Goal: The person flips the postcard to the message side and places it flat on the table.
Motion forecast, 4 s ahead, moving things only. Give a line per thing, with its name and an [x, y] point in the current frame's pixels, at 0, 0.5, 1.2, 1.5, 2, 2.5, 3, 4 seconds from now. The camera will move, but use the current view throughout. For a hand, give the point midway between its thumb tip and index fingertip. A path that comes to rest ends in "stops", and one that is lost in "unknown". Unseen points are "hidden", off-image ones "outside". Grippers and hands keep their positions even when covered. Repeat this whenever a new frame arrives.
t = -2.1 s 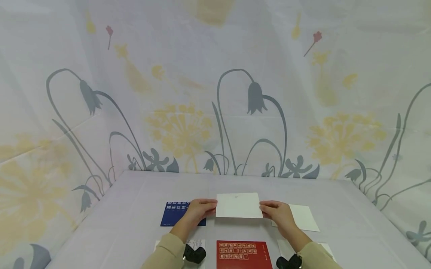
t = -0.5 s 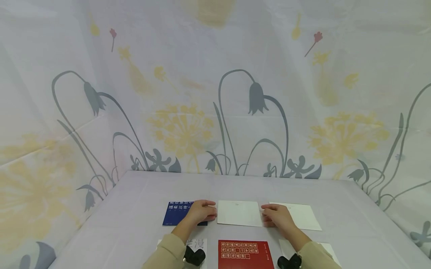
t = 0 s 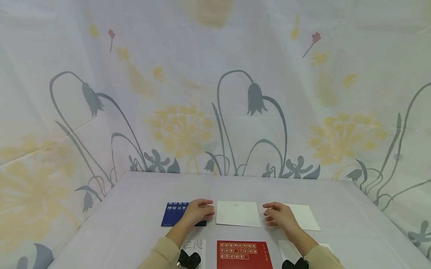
left hand: [215, 205] [216, 209] [218, 221] [220, 230] [223, 251] [223, 264] [224, 264] [223, 260]
right hand: [266, 208] [266, 212] [262, 224] [263, 233] [260, 251] [258, 264] stops

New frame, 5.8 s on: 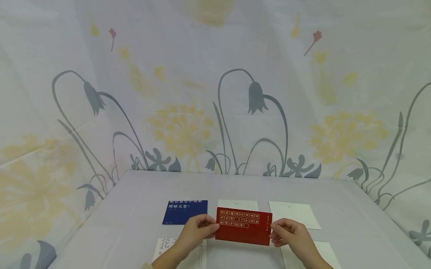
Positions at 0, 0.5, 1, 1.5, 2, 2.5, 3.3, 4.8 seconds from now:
red postcard with white back: [244, 226] [242, 225] [243, 230] [243, 232] [241, 241] [241, 248] [235, 246] [235, 246]
left hand: [221, 224] [219, 226] [219, 225] [219, 223] [218, 233] [219, 239] [216, 239] [192, 218]
right hand: [271, 224] [270, 224] [270, 224] [269, 225] [268, 234] [268, 246] [271, 245] [238, 221]

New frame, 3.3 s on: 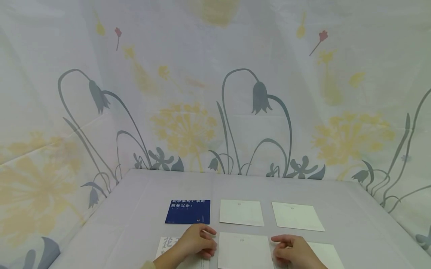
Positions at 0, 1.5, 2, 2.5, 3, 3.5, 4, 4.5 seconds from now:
left hand: [219, 239] [195, 218] [187, 214] [184, 210] [177, 207] [173, 209] [174, 214] [174, 215]
right hand: [274, 246] [241, 221] [230, 215] [220, 211] [213, 206] [207, 207] [202, 215] [203, 217]

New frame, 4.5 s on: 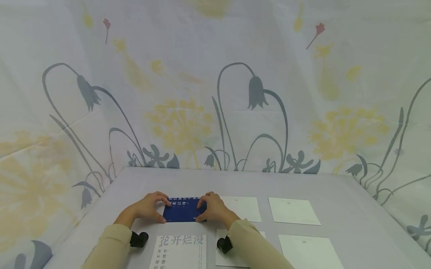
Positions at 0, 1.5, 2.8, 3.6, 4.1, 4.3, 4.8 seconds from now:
blue postcard with white back: [185, 209] [182, 202] [177, 194] [178, 199] [178, 202] [178, 203] [179, 206]
left hand: [171, 214] [166, 199] [160, 193] [161, 192] [161, 198] [162, 199] [162, 202]
right hand: [200, 214] [203, 196] [201, 194] [202, 195] [202, 199] [202, 201] [202, 203]

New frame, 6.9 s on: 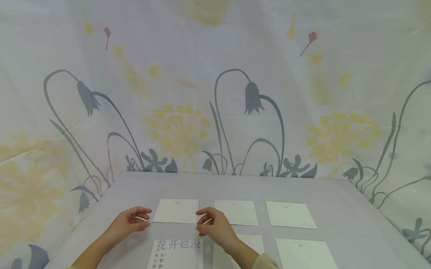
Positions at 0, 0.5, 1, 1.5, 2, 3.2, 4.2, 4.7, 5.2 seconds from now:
white postcard with gray characters: [176, 256] [176, 256] [176, 256] [176, 256] [175, 253] [170, 236] [163, 222] [162, 225] [163, 232]
left hand: [153, 216] [156, 236] [154, 258] [158, 261] [158, 259] [152, 235] [143, 221] [142, 223] [144, 227]
right hand: [198, 219] [196, 234] [192, 256] [193, 264] [193, 262] [197, 232] [192, 223] [192, 223] [191, 229]

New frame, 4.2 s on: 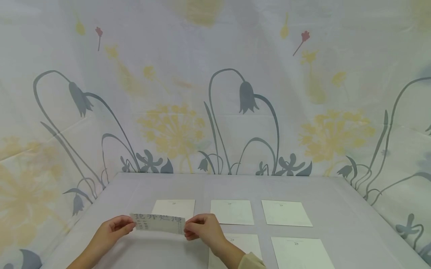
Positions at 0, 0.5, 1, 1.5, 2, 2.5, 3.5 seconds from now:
white postcard with gray characters: [159, 223] [158, 227] [159, 233] [159, 237] [159, 243] [161, 246] [161, 246]
left hand: [139, 222] [137, 225] [140, 228] [141, 231] [141, 237] [138, 237] unknown
right hand: [187, 224] [187, 224] [187, 230] [188, 232] [189, 238] [192, 238] unknown

